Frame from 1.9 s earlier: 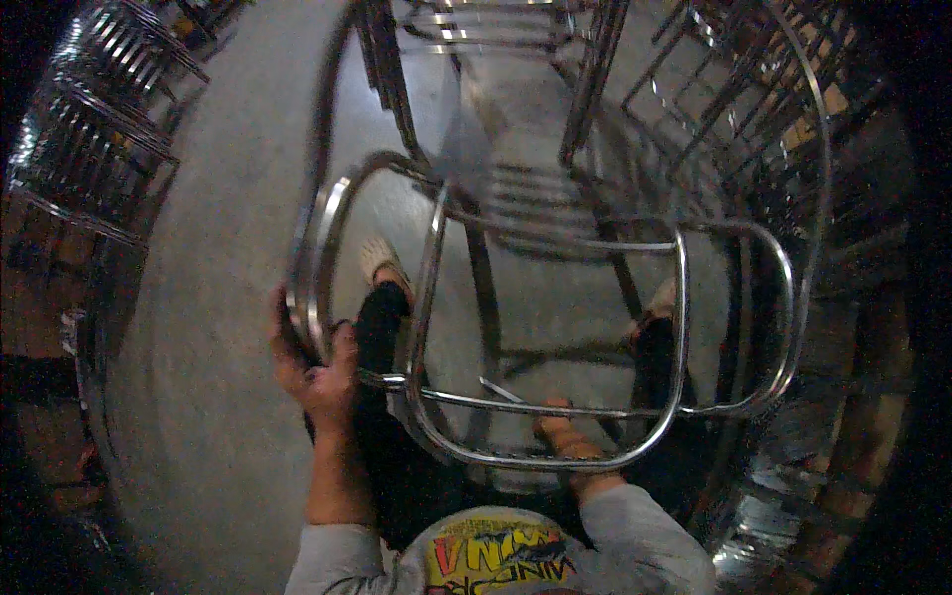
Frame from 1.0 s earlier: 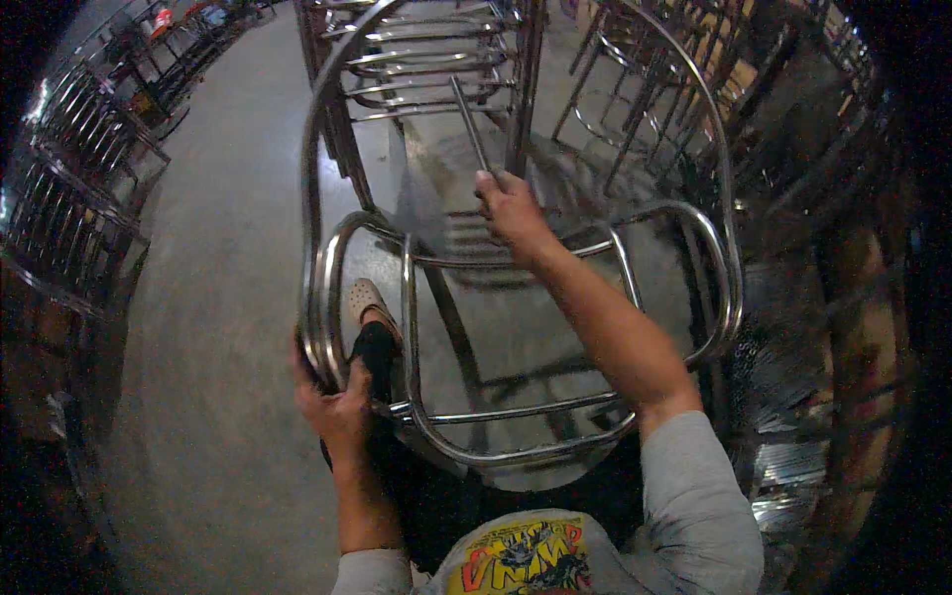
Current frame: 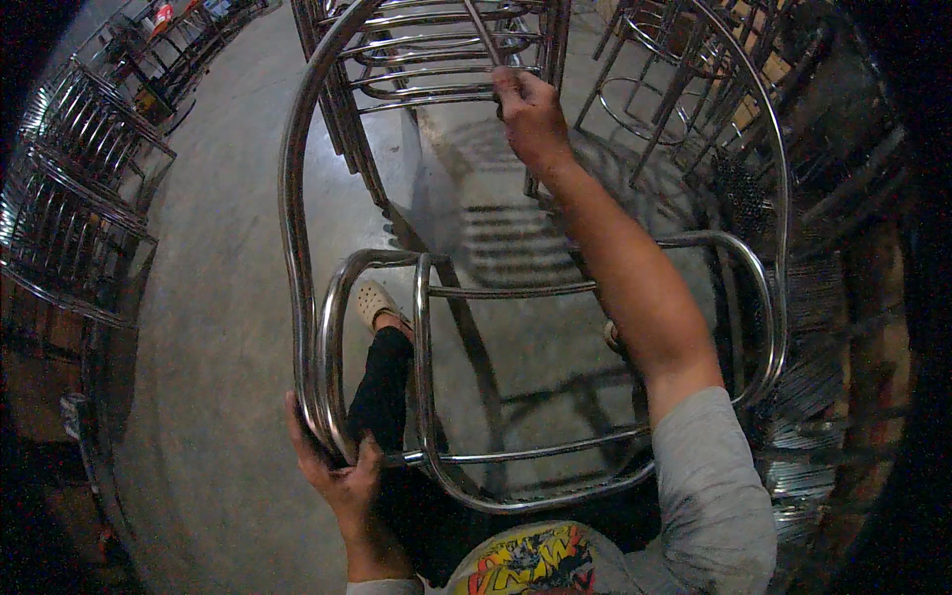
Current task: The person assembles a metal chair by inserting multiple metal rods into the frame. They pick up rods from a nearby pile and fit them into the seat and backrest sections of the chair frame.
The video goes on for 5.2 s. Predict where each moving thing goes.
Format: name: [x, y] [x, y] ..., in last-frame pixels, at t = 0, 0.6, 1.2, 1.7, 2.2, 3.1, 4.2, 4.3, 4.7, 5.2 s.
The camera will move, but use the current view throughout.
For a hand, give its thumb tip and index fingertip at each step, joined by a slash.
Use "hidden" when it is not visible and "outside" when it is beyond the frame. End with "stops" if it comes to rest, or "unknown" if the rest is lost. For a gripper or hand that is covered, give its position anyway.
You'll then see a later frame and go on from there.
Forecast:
chrome tubular chair frame: [528, 292] [517, 300] [510, 309] [501, 306] [495, 309] [505, 310] [498, 317] [498, 316] [495, 316] [456, 322]
short straight metal rod: [486, 42] [472, 44] [480, 37] [446, 33] [449, 37] [433, 30] [442, 67] [421, 55] [412, 58] [390, 60]
left hand: [368, 434]/[289, 397] [360, 442]/[282, 402] [358, 449]/[278, 412] [356, 450]/[278, 415] [354, 451]/[277, 416] [349, 446]/[275, 410] stops
right hand: [495, 64]/[496, 93] [484, 78]/[486, 105] [480, 66]/[493, 71] [444, 51]/[447, 84] [439, 66]/[444, 99] [439, 52]/[460, 75] [448, 91]/[461, 119] [440, 89]/[451, 119] [428, 84]/[440, 122] [394, 76]/[402, 119]

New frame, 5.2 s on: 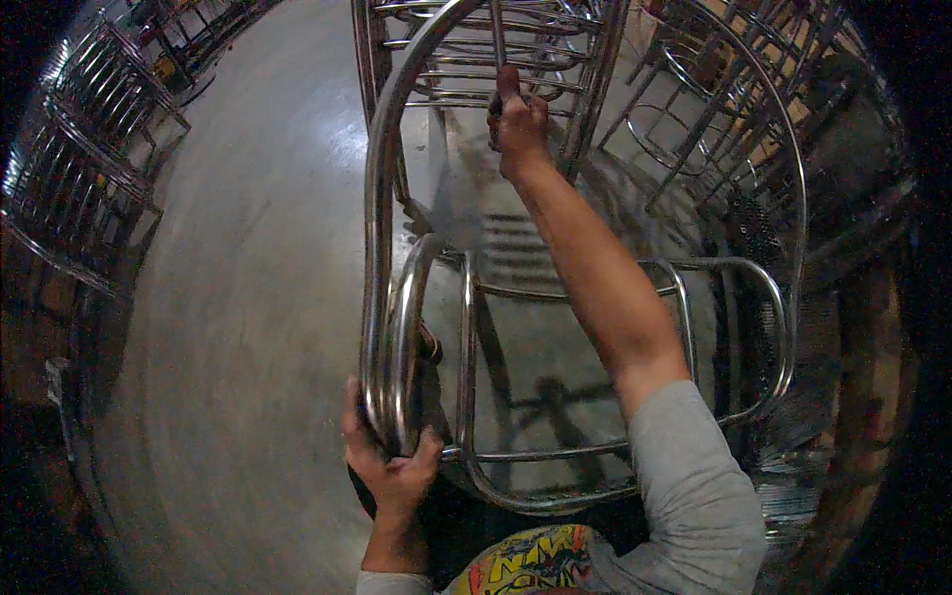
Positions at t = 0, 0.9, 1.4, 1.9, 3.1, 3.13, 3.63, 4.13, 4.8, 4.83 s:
chrome tubular chair frame: [562, 297] [654, 308] [645, 299] [654, 289] [652, 287] [652, 287] [657, 282] [672, 281] [694, 289] [694, 290]
short straight metal rod: [500, 52] [669, 252] [710, 116] [700, 103] [705, 108] [705, 107] [702, 106] [689, 85] [725, 115] [726, 116]
left hand: [431, 426]/[348, 381] [652, 358]/[634, 305] [694, 145]/[683, 139] [686, 128]/[676, 118] [695, 133]/[688, 132] [695, 132]/[687, 130] [693, 126]/[686, 120] [680, 104]/[664, 101] [723, 134]/[714, 157] [726, 135]/[718, 158]
right hand: [503, 68]/[500, 109] [666, 289]/[638, 270] [772, 200]/[787, 185] [783, 208]/[789, 190] [784, 214]/[791, 199] [784, 214]/[791, 199] [785, 215]/[793, 197] [784, 219]/[794, 201] stops

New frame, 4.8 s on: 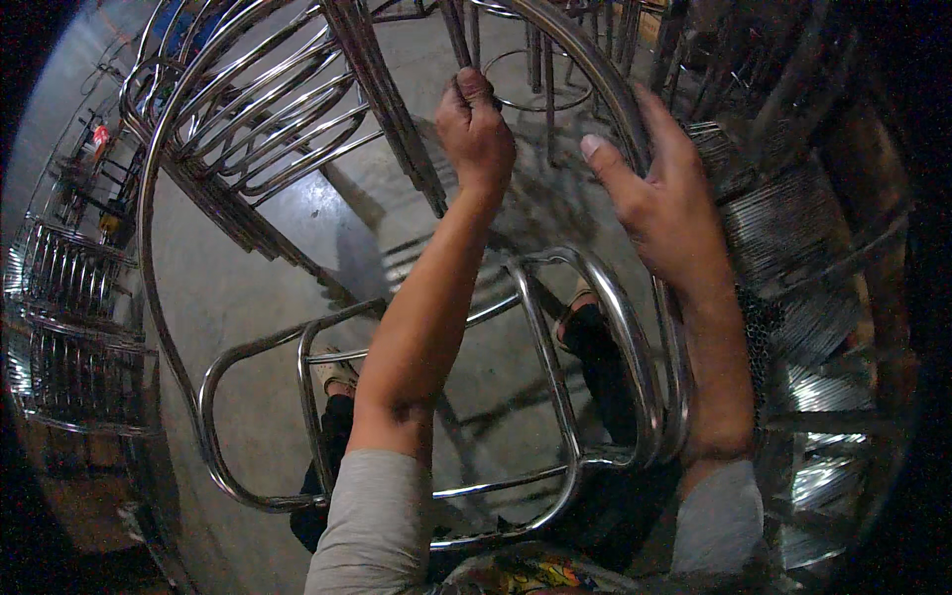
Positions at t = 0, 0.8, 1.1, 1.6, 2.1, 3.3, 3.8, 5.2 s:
chrome tubular chair frame: [424, 327] [413, 332] [413, 332] [412, 331] [427, 330] [408, 331] [416, 329] [398, 306]
short straight metal rod: [460, 42] [413, 43] [394, 35] [415, 29] [438, 25] [366, 29] [412, 25] [419, 555]
left hand: [469, 65]/[488, 97] [415, 79]/[421, 96] [390, 66]/[393, 86] [417, 53]/[434, 80] [443, 54]/[461, 76] [367, 57]/[373, 69] [420, 46]/[446, 65] [427, 516]/[424, 514]
right hand: [590, 137]/[617, 94] [620, 125]/[635, 84] [621, 128]/[641, 82] [619, 131]/[635, 83] [624, 131]/[647, 89] [608, 135]/[632, 83] [612, 139]/[634, 89] [628, 296]/[658, 269]

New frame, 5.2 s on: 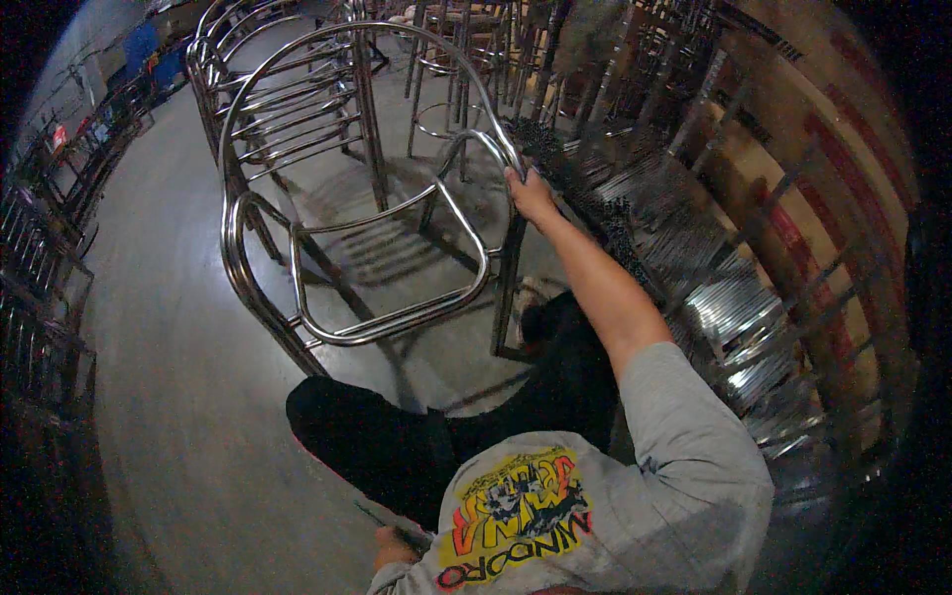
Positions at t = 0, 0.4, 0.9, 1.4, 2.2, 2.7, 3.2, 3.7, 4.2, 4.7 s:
chrome tubular chair frame: [369, 220] [364, 217] [364, 226] [352, 248] [343, 242] [339, 245] [377, 204] [372, 213] stops
long bent metal rod: hidden hidden hidden hidden [609, 117] [579, 97] [536, 23] [348, 208] [324, 246] [360, 238]
left hand: [383, 472]/[378, 479] [232, 404]/[238, 399] [236, 281]/[200, 277] [211, 318]/[182, 309] [211, 308]/[190, 307] [216, 310]/[192, 309] [276, 230]/[250, 220] [296, 153]/[312, 158] [291, 180]/[303, 181] [356, 264]/[342, 258]
right hand: [506, 166]/[523, 171] [496, 164]/[514, 170] [553, 182]/[564, 179] [550, 151]/[556, 145] [581, 101]/[588, 102] [615, 49]/[614, 53] outside [601, 166]/[580, 156] [525, 243]/[514, 252] [471, 298]/[467, 303]

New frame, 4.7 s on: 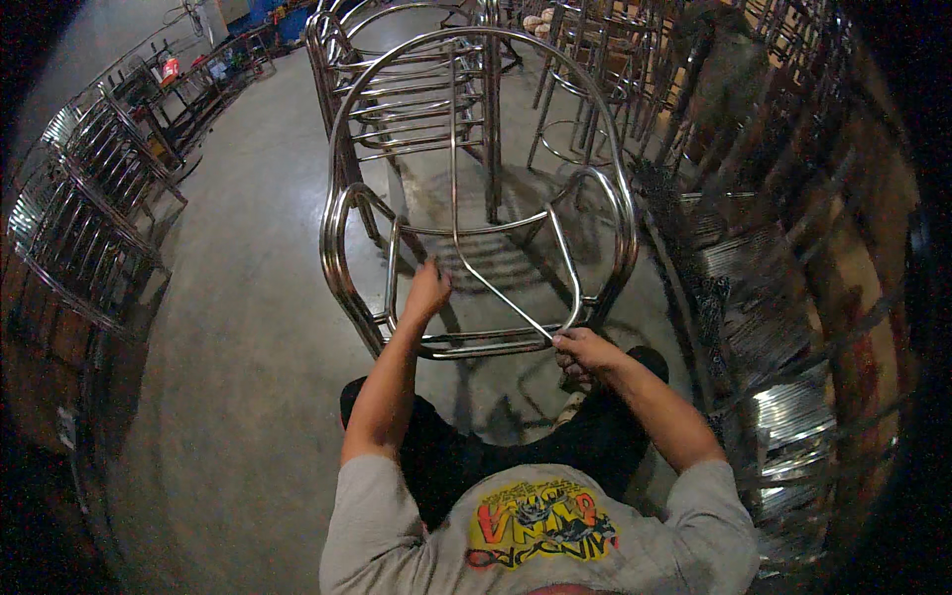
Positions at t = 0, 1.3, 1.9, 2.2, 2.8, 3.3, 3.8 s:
chrome tubular chair frame: [476, 231] [477, 224] [479, 219] stops
long bent metal rod: [460, 253] [494, 222] [488, 229] [482, 233] [468, 240] stops
left hand: [450, 272]/[438, 261] [376, 76]/[360, 66] [390, 56]/[378, 50] [401, 51]/[384, 49] [427, 42]/[407, 43] [447, 40]/[426, 38] [449, 37]/[426, 37]
right hand: [552, 341]/[547, 342] [571, 354]/[567, 353] [575, 358]/[564, 359] [574, 357]/[562, 356] [572, 368]/[564, 366] [568, 361]/[567, 373] [569, 358]/[566, 361]

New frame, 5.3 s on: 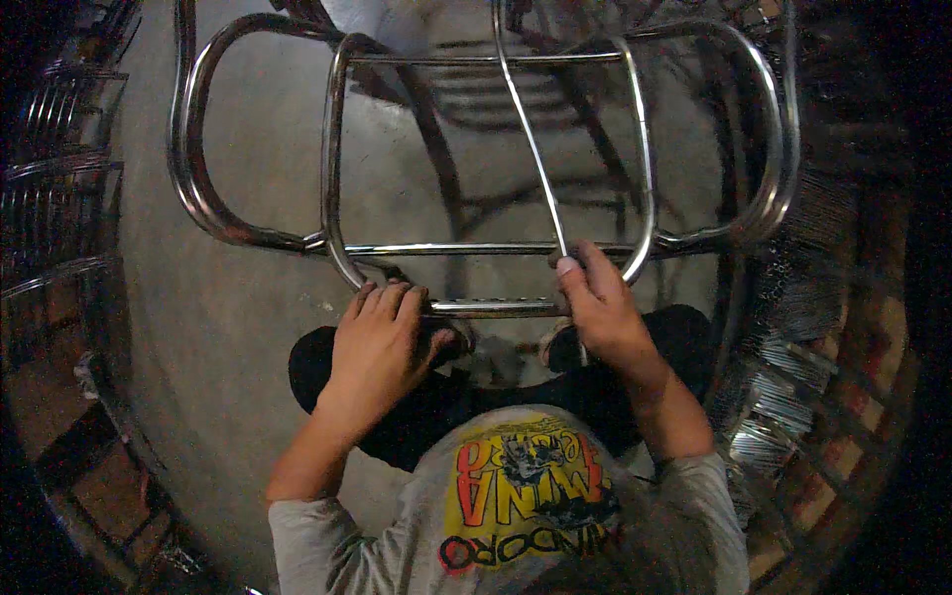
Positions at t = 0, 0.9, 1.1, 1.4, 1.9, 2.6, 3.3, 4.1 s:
chrome tubular chair frame: [485, 61] [478, 157] [470, 148] [471, 140] [469, 138] [474, 139] [492, 113] [467, 58]
long bent metal rod: [513, 89] [563, 159] [562, 147] [556, 140] [551, 138] [551, 145] [546, 149] [475, 93]
left hand: [438, 331]/[415, 290] [381, 349]/[370, 310] [387, 344]/[374, 306] [385, 338]/[357, 279] [389, 345]/[391, 311] [432, 351]/[449, 321] [479, 350]/[484, 317] [472, 326]/[463, 306]
right hand: [569, 259]/[567, 259] [591, 288]/[586, 288] [594, 283]/[587, 279] [596, 283]/[588, 283] [593, 281]/[582, 279] [592, 285]/[585, 281] [568, 278]/[566, 268] [477, 199]/[497, 200]

